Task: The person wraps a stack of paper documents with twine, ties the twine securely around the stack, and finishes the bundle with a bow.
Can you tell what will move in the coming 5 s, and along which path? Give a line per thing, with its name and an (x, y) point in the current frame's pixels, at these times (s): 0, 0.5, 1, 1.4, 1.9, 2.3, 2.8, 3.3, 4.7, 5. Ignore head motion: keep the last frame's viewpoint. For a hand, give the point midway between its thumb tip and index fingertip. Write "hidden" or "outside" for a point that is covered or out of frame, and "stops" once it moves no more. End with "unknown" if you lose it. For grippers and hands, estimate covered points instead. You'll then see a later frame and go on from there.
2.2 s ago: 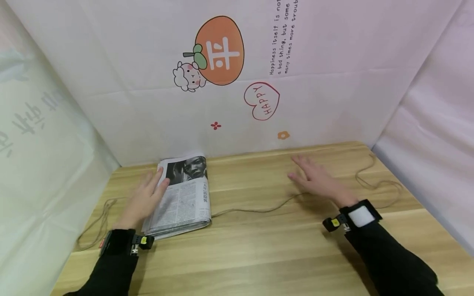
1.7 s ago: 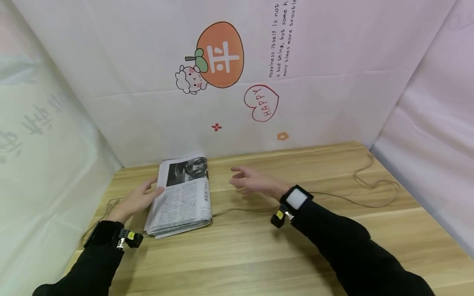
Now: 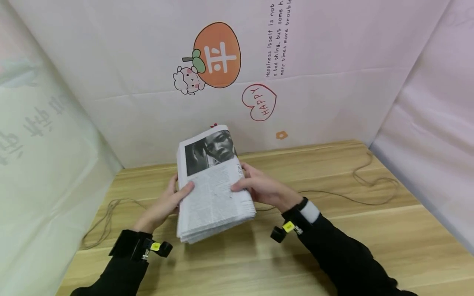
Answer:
stack of folded newspapers: (213, 184) (252, 198) (251, 206) (251, 203) stops
length of brown twine: (263, 209) (263, 209) (263, 209) (263, 209) (263, 209) (263, 209) (274, 177) (279, 177) (279, 181) (274, 176)
left hand: (192, 178) (234, 185) (230, 189) (227, 185) (228, 185) (230, 190) (235, 205) (234, 206) (155, 191) (158, 195)
right hand: (235, 178) (272, 182) (273, 190) (274, 186) (275, 181) (277, 182) (283, 186) (303, 179) (358, 185) (358, 190)

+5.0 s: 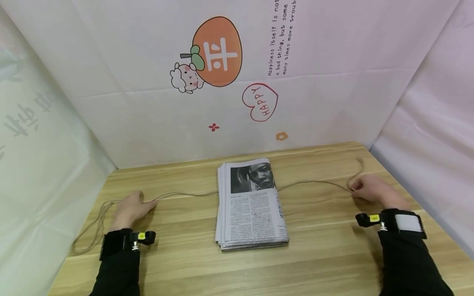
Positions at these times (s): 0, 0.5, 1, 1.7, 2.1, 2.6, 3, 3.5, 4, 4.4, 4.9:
length of brown twine: (283, 187) (283, 189) (283, 189) (281, 189) (280, 188) (200, 197) (187, 194) (192, 202) (215, 209) (219, 203) (235, 187)
left hand: (153, 198) (152, 204) (153, 189) (147, 176) (135, 181) (122, 172) (123, 167) (166, 161) (223, 183) (227, 187) (209, 203)
right hand: (361, 194) (359, 178) (357, 167) (358, 147) (313, 142) (209, 157) (202, 173) (221, 172) (231, 172) (228, 189) (254, 161)

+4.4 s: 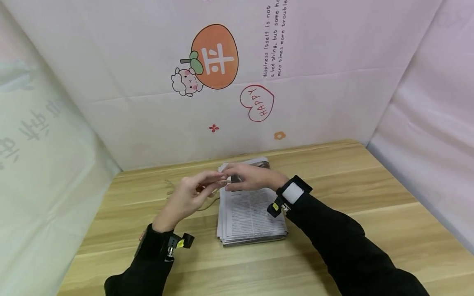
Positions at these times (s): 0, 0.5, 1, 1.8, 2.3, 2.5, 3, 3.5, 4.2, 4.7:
length of brown twine: (216, 196) (233, 182) (238, 188) (247, 173) (248, 171) (246, 172) (246, 175) (247, 176) (248, 179) (248, 181)
left hand: (225, 183) (210, 199) (195, 207) (165, 194) (227, 178) (228, 181) (226, 183) (222, 177) (224, 181) (228, 186)
right hand: (227, 186) (252, 158) (266, 155) unknown

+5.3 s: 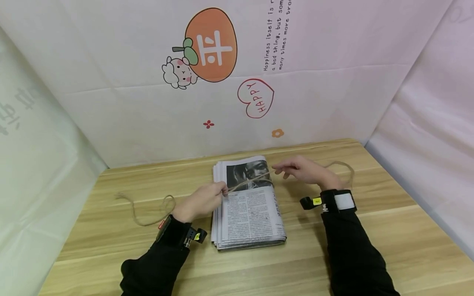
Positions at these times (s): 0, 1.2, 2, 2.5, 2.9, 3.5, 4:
stack of folded newspapers: (246, 203) (246, 203) (246, 203) (246, 203) (240, 208) (240, 199) (248, 191)
length of brown twine: (247, 182) (245, 187) (242, 189) (243, 196) (246, 196) (249, 188) (251, 187)
left hand: (230, 194) (233, 206) (245, 229) (250, 249) (249, 252) (228, 235) (210, 207)
right hand: (283, 169) (269, 160) (249, 160) (242, 170) (247, 171) (265, 169) (284, 176)

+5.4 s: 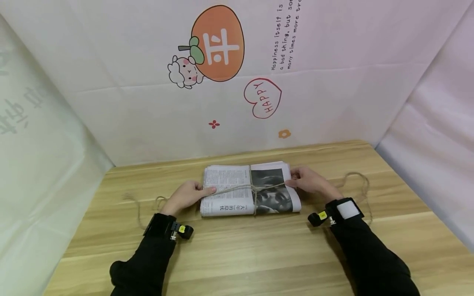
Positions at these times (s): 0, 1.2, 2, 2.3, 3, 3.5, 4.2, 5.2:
stack of folded newspapers: (250, 190) (248, 192) (245, 183) (245, 176) (244, 173) (244, 173) (244, 177) (252, 210)
length of brown twine: (253, 187) (252, 190) (250, 185) (249, 181) (250, 181) (250, 179) (251, 174) (255, 210)
left hand: (214, 194) (213, 196) (210, 189) (213, 186) (212, 179) (210, 179) (200, 182) (185, 179)
right hand: (291, 180) (289, 178) (288, 171) (289, 166) (291, 163) (293, 164) (298, 169) (306, 166)

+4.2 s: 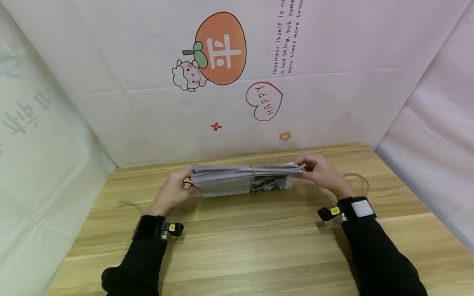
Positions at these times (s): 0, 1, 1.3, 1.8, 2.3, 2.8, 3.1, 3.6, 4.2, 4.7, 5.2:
stack of folded newspapers: (246, 178) (253, 211) (251, 204) (250, 200) stops
length of brown twine: (253, 175) (256, 210) (254, 203) (253, 199) (253, 199) (253, 199) (254, 199) (253, 198) (252, 198) (251, 195) (251, 195)
left hand: (203, 183) (188, 180) (185, 177) (184, 175) (174, 175) (165, 179) (171, 197) (172, 206) (149, 183) (137, 177) (133, 172)
right hand: (298, 171) (306, 167) (311, 162) (310, 159) (317, 165) (345, 172) (348, 178) (330, 149) (263, 147) (240, 173) (220, 165)

